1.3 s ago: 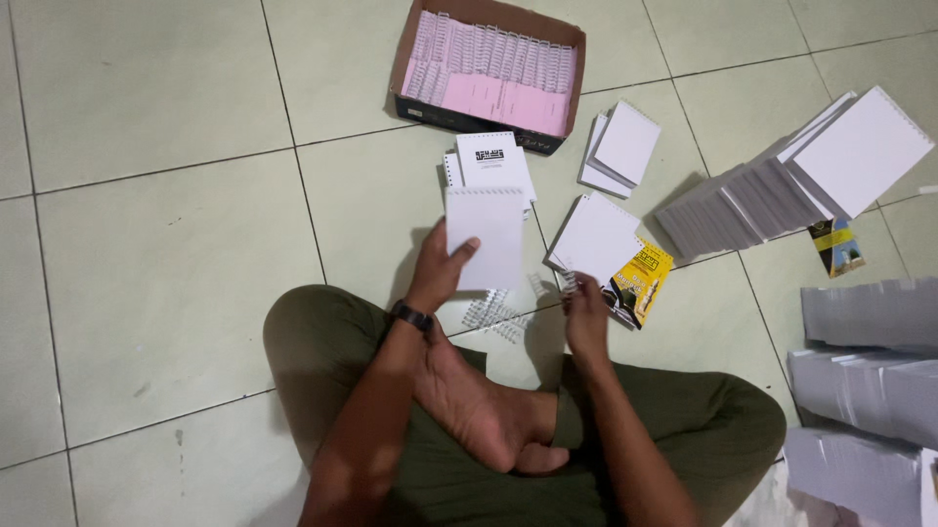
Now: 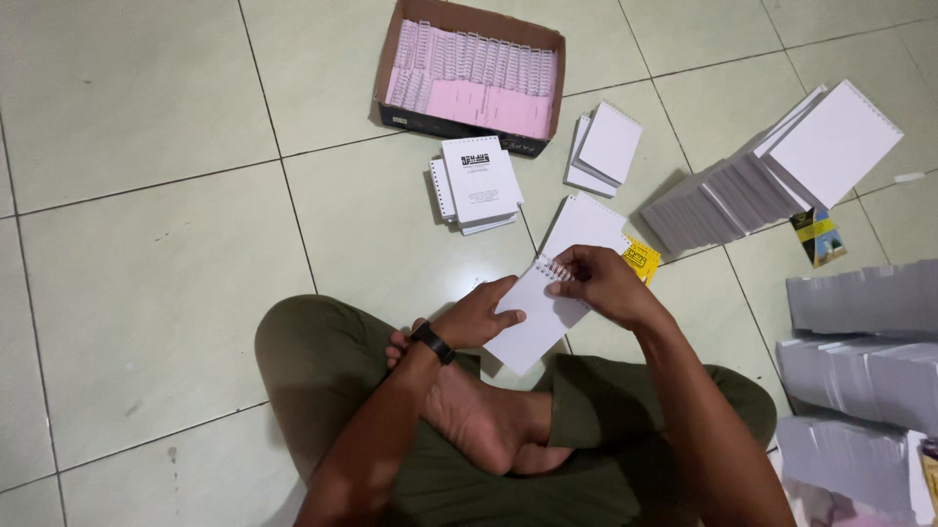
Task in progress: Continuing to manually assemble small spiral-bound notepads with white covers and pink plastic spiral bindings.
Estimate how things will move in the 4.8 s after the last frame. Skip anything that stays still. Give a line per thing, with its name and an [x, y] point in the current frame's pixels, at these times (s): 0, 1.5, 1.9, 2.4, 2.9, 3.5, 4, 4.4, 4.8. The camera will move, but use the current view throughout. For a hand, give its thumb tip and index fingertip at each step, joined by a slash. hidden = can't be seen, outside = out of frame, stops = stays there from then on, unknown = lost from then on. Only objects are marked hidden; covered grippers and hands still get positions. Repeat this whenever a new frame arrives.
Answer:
left hand: [535, 313]/[527, 279] [540, 315]/[530, 276] [542, 322]/[534, 279] [538, 315]/[529, 274] [534, 320]/[535, 298] [538, 325]/[542, 296] [535, 321]/[538, 298] [532, 318]/[534, 298] [543, 320]/[531, 277]
right hand: [547, 294]/[551, 274] [557, 285]/[564, 287] [560, 287]/[571, 285] [569, 286]/[574, 290] [573, 294]/[583, 295] [580, 303]/[588, 299] [584, 303]/[592, 300] [579, 305]/[592, 300] [570, 299]/[582, 293]

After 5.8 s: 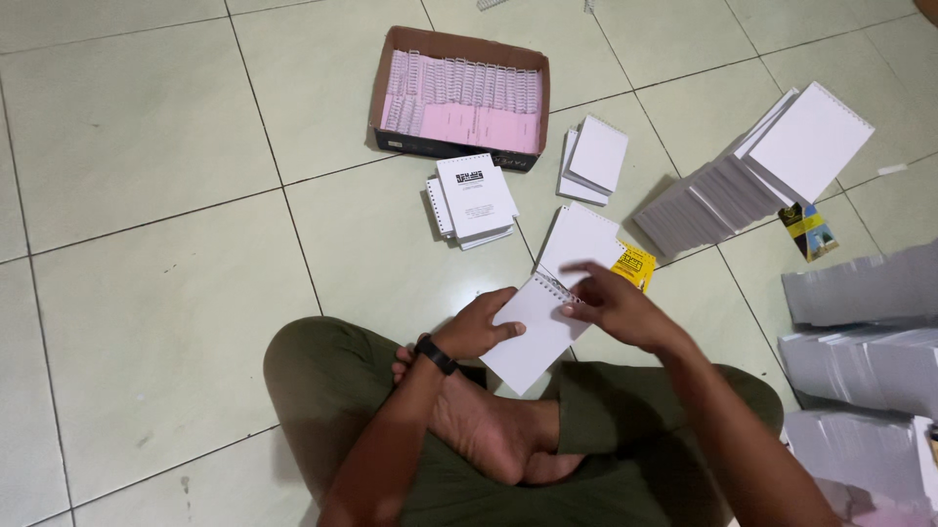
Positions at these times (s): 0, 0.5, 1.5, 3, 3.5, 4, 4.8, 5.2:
white notepad: [532, 335] [533, 338] [533, 339] [536, 333] [526, 284] [595, 150] [592, 160] [595, 158]
wire spiral binding: [557, 290] [561, 291] [560, 291] [556, 282] [529, 238] [604, 120] [595, 128] [597, 125]
left hand: [537, 327]/[526, 287] [540, 337]/[535, 300] [540, 329]/[528, 291] [532, 328]/[525, 291] [519, 290]/[511, 268] [513, 275]/[513, 261] [515, 274]/[513, 260] [494, 246]/[481, 223]
right hand: [560, 315]/[558, 279] [573, 318]/[574, 299] [558, 304]/[564, 300] [548, 284]/[548, 278] [541, 292]/[545, 267] [610, 152]/[624, 163] [599, 167]/[610, 171] [511, 201]/[518, 188]

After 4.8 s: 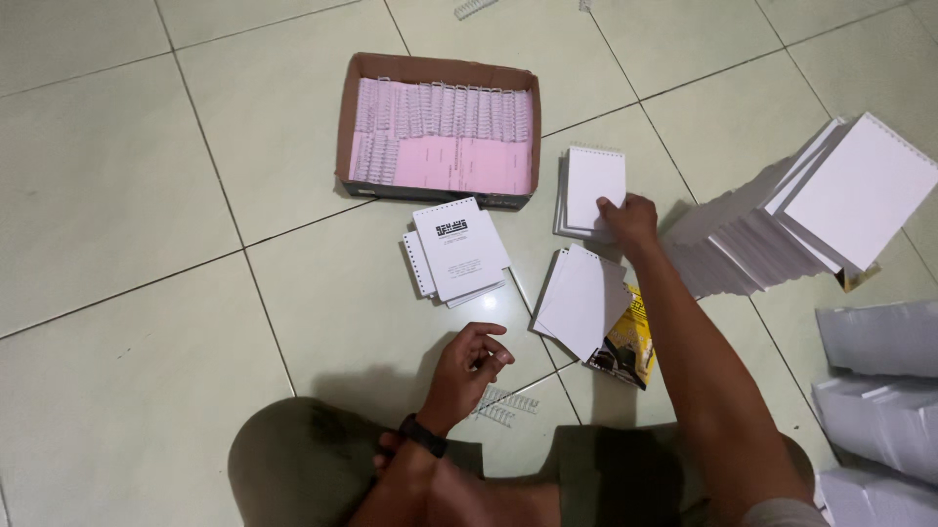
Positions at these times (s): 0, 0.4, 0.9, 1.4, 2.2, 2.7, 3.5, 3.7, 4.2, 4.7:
punched page block with black logo: [460, 247] [460, 247] [455, 243] [454, 300] [452, 330] [466, 349] [479, 352] [537, 374] [530, 387] [496, 355]
yellow printed cover: [627, 340] [627, 340] [627, 340] [627, 340] [627, 340] [627, 340] [643, 339] [644, 343] [585, 387] [506, 349]
left hand: [507, 355]/[504, 334] [480, 327]/[464, 299] [451, 278]/[422, 256] [440, 327]/[417, 291] [429, 345]/[425, 328] [454, 346]/[439, 322] [469, 348]/[459, 320] [536, 375]/[525, 342] [525, 359]/[526, 349] [495, 356]/[476, 339]
right hand: [603, 198]/[616, 199] [501, 255]/[509, 236] [478, 264]/[491, 245] [479, 323]/[491, 284] [474, 351]/[475, 330] [486, 384]/[499, 337] [648, 388]/[644, 388] [650, 391]/[639, 390] [588, 444]/[570, 420] [573, 361]/[578, 322]

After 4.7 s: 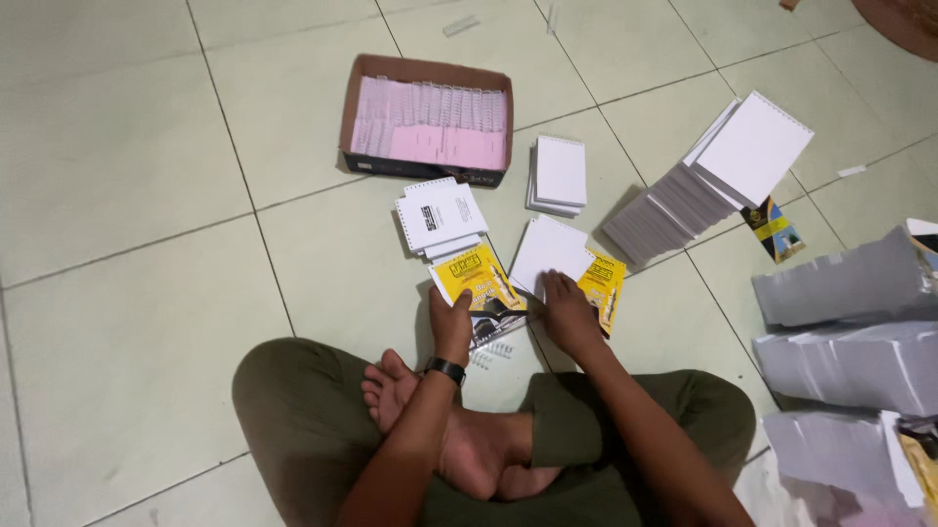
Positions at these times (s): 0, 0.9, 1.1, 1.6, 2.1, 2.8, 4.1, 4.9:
punched page block with black logo: [472, 293] [496, 293] [478, 265] [447, 270] [447, 277] [419, 272] [511, 400] [528, 437]
blank white cover sheet: [551, 256] [496, 291] [479, 266] [449, 271] [448, 277] [420, 271] [511, 401] [528, 439]
wire spiral binding: hidden hidden hidden hidden hidden [485, 337] [514, 344] [545, 371]
left hand: [471, 291]/[455, 281] [486, 287]/[471, 264] [460, 270]/[436, 244] [429, 278]/[420, 260] [441, 278]/[418, 259] [412, 272]/[398, 260] [502, 387]/[501, 367] [518, 423]/[522, 406]
right hand: [540, 309]/[544, 275] [508, 308]/[535, 260] [493, 280]/[499, 254] [458, 286]/[465, 274] [462, 296]/[469, 278] [498, 346]/[491, 332] [530, 353]/[525, 327] [538, 389]/[529, 359]

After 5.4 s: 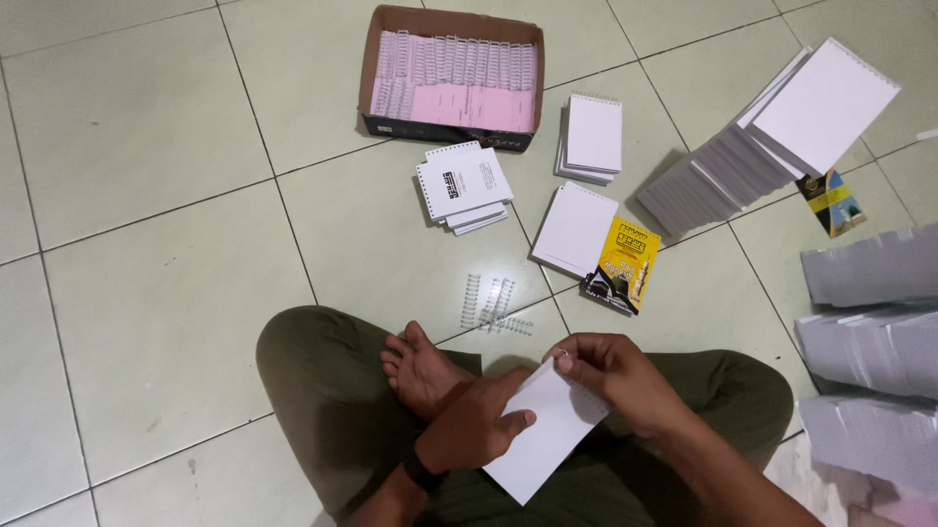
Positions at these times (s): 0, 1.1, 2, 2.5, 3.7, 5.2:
punched page block with black logo: [541, 432] [550, 442] [565, 442] [563, 439] [553, 434] [562, 440]
blank white cover sheet: [541, 432] [550, 442] [565, 442] [563, 439] [553, 434] [562, 440]
wire spiral binding: [566, 357] [581, 369] [591, 369] [588, 370] [587, 376] [593, 389]
left hand: [530, 414]/[542, 382] [540, 423]/[552, 382] [554, 426]/[554, 407] [544, 421]/[537, 403] [537, 414]/[522, 403] [544, 432]/[547, 399]
right hand: [555, 359]/[551, 371] [574, 381]/[580, 387] [591, 385]/[606, 385] [603, 386]/[603, 392] [604, 411]/[627, 397] [578, 414]/[591, 400]

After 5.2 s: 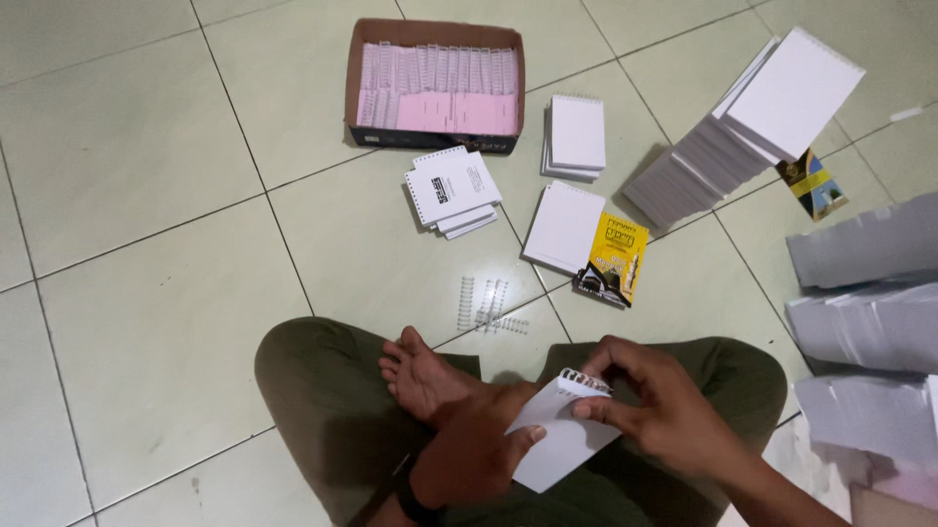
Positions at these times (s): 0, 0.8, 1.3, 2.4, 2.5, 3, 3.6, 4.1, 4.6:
punched page block with black logo: [558, 433] [536, 431] [538, 428] [540, 405] [538, 397] [473, 250] [456, 232] [576, 135] [571, 130]
blank white cover sheet: [558, 433] [536, 431] [538, 428] [540, 405] [538, 397] [473, 253] [456, 232] [576, 135] [571, 130]
wire spiral binding: [585, 382] [568, 383] [570, 378] [575, 359] [574, 352] [475, 227] [445, 201] [578, 98] [570, 93]
left hand: [540, 426]/[542, 395] [514, 424]/[522, 392] [523, 416]/[521, 391] [517, 398]/[515, 372] [515, 392]/[515, 359] [457, 255]/[452, 233] [433, 238]/[430, 237] [438, 240]/[436, 238] [425, 204]/[404, 194]
right hand: [572, 407]/[584, 393] [562, 400]/[578, 395] [553, 387]/[553, 374] [591, 386]/[588, 372] [588, 380]/[585, 362] [500, 261]/[500, 244] [489, 248]/[491, 231] [587, 155]/[610, 147] [477, 185]/[488, 180]

